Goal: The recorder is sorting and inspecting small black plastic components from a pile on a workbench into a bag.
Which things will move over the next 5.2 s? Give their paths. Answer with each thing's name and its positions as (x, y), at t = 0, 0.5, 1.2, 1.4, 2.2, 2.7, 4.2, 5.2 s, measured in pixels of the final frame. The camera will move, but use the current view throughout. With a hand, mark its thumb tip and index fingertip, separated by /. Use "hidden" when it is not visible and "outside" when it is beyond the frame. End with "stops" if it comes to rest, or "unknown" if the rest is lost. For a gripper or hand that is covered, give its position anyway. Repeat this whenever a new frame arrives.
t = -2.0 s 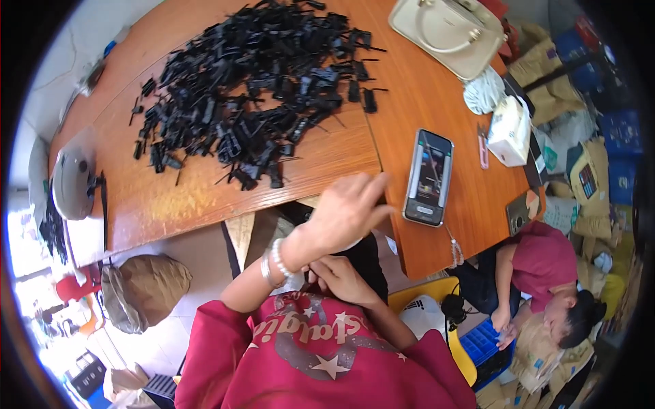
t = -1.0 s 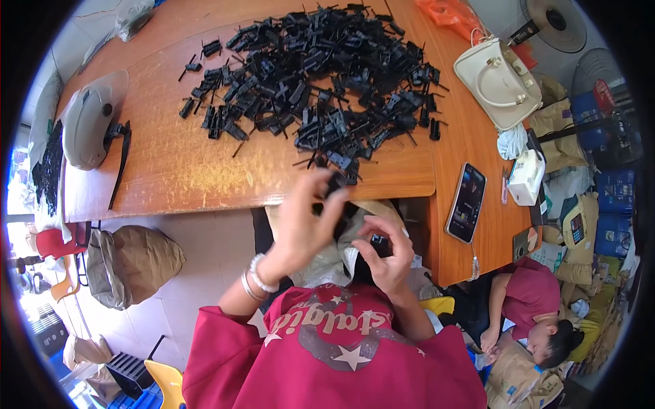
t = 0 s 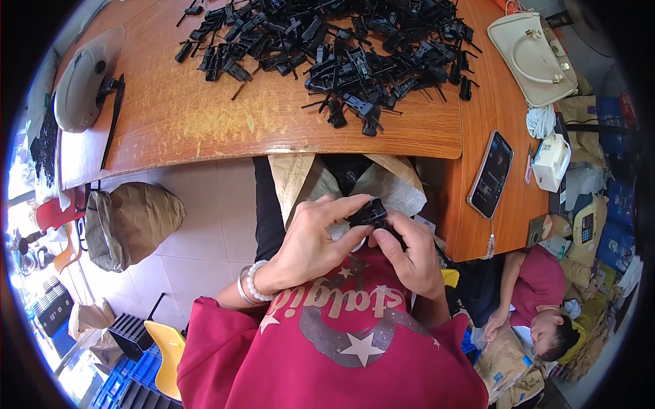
left hand: (363, 232)/(368, 198) (359, 222)/(368, 189) (358, 231)/(368, 204) (356, 235)/(369, 209) (333, 95)/(326, 86) (359, 73)/(351, 69) (364, 239)/(378, 199) (360, 235)/(370, 207)
right hand: (376, 235)/(375, 223) (380, 223)/(383, 221) (381, 235)/(368, 228) (374, 244)/(366, 232) (372, 226)/(365, 216) (362, 227)/(356, 220) (384, 217)/(381, 223) (376, 242)/(367, 237)

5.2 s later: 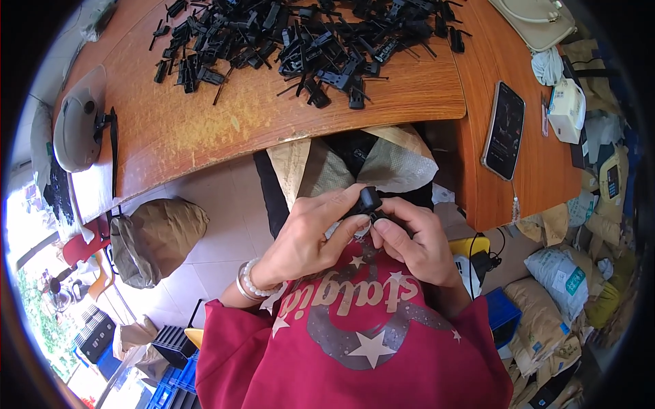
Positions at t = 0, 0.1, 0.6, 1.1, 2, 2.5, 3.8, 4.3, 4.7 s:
black plastic part: hidden hidden hidden hidden (358, 133) (364, 177) (313, 182) (353, 180) hidden
left hand: (360, 219)/(366, 186) (364, 223)/(371, 191) (361, 211)/(365, 188) (321, 104)/(328, 78) (347, 146)/(338, 125) (340, 189)/(351, 173) (319, 191)/(314, 170) (353, 189)/(350, 178) (323, 100)/(305, 107)
right hand: (378, 224)/(370, 219) (380, 225)/(371, 220) (373, 214)/(365, 208) (384, 188)/(384, 185) (359, 149)/(358, 135) (349, 195)/(341, 179) (318, 169)/(335, 193) (351, 173)/(359, 177) (361, 183)/(369, 189)

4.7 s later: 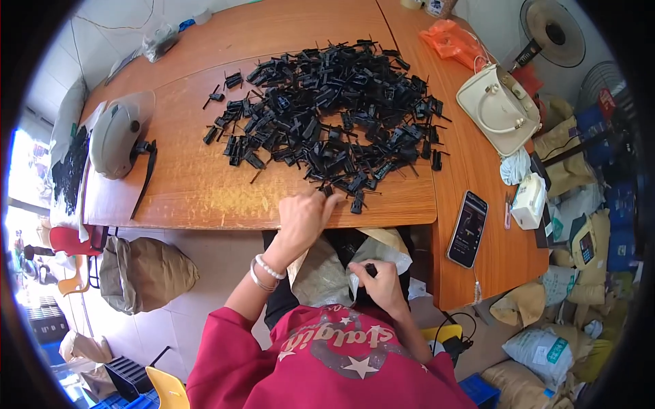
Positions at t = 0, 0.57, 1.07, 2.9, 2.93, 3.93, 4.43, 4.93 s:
black plastic part: (326, 190) (334, 258) (337, 294) (351, 266) (352, 266) (341, 266) (347, 262) (343, 254)
left hand: (334, 200)/(320, 202) (329, 269)/(327, 255) (328, 290)/(348, 293) (350, 279)/(353, 258) (347, 277)/(352, 266) (345, 275)/(344, 260) (342, 275)/(347, 252) (341, 269)/(343, 247)
right hand: (352, 266)/(357, 272) (354, 262)/(351, 250) (343, 287)/(341, 284) (354, 284)/(359, 273) (355, 280)/(361, 270) (354, 269)/(353, 273) (351, 278)/(349, 269) (350, 270)/(348, 266)

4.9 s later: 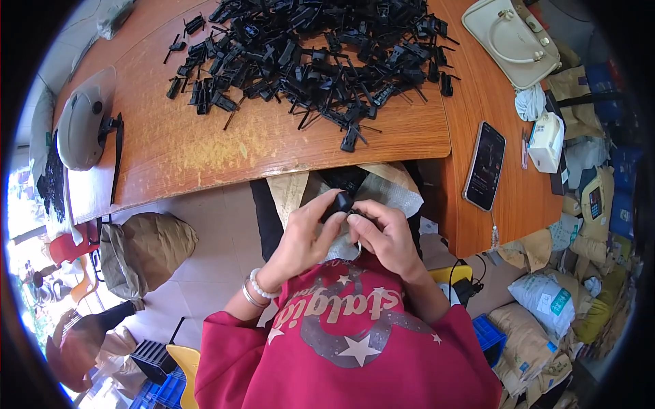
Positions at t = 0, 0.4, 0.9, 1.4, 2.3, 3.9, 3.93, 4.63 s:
black plastic part: hidden hidden (365, 190) (356, 233) (343, 238) (331, 194) (332, 193) hidden
left hand: (341, 221)/(341, 195) (335, 134)/(342, 115) (339, 201)/(348, 190) (340, 238)/(347, 225) (330, 236)/(346, 240) (333, 213)/(327, 183) (334, 212)/(326, 183) (259, 264)/(262, 262)
right hand: (351, 223)/(348, 217) (359, 215)/(356, 208) (376, 188)/(367, 183) (345, 246)/(340, 235) (340, 247)/(334, 237) (341, 207)/(336, 208) (342, 205)/(336, 210) (423, 248)/(417, 256)

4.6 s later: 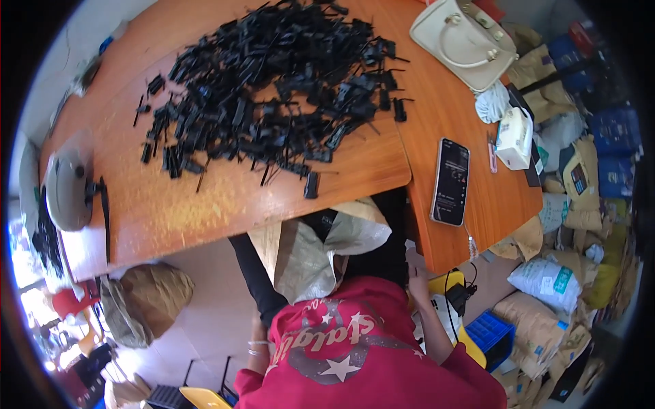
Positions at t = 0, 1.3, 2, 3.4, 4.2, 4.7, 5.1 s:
black plastic part: (311, 185) (311, 185) (311, 229) (330, 259) (316, 241) (303, 243) (302, 252)
left hand: (252, 307)/(254, 304) (287, 222)/(273, 215) (315, 234)/(302, 219) (322, 264)/(335, 251) (319, 253)/(311, 231) (308, 258)/(304, 234) (309, 267)/(300, 242)
right hand: (405, 266)/(401, 273) (400, 273)/(407, 274) (332, 248)/(328, 241) (331, 263)/(324, 256) (320, 233)/(327, 244) (323, 256)/(313, 250) (315, 267)/(308, 258)

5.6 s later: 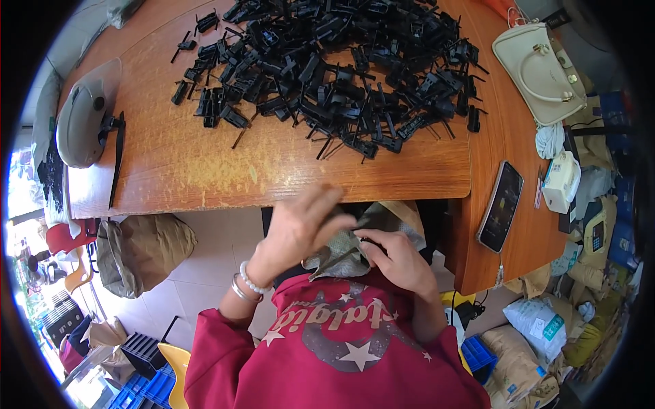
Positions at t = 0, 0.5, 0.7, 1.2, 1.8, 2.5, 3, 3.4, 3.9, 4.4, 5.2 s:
black plastic part: (360, 146) (351, 184) (370, 225) (372, 243) (362, 233) (352, 237) (350, 228) hidden hidden hidden hidden
black plastic part: hidden hidden hidden hidden hidden hidden hidden (344, 118) (326, 143) (359, 229) (368, 246)
left hand: (348, 217)/(340, 192) (330, 199)/(322, 194) (338, 239)/(333, 218) (363, 251)/(370, 242) (359, 253)/(365, 218) (350, 251)/(358, 224) (353, 239)/(349, 214) (343, 157)/(337, 152) (301, 175)/(304, 165) (315, 254)/(328, 239) (353, 256)/(357, 238)
right hand: (365, 244)/(360, 234) (372, 214)/(379, 193) (365, 233)/(370, 211) (366, 254)/(361, 233) (369, 238)/(371, 226) (363, 257)/(358, 244) (361, 241)/(359, 233) (365, 231)/(360, 221) (382, 192)/(374, 187) (363, 232)/(352, 218) (359, 266)/(349, 244)

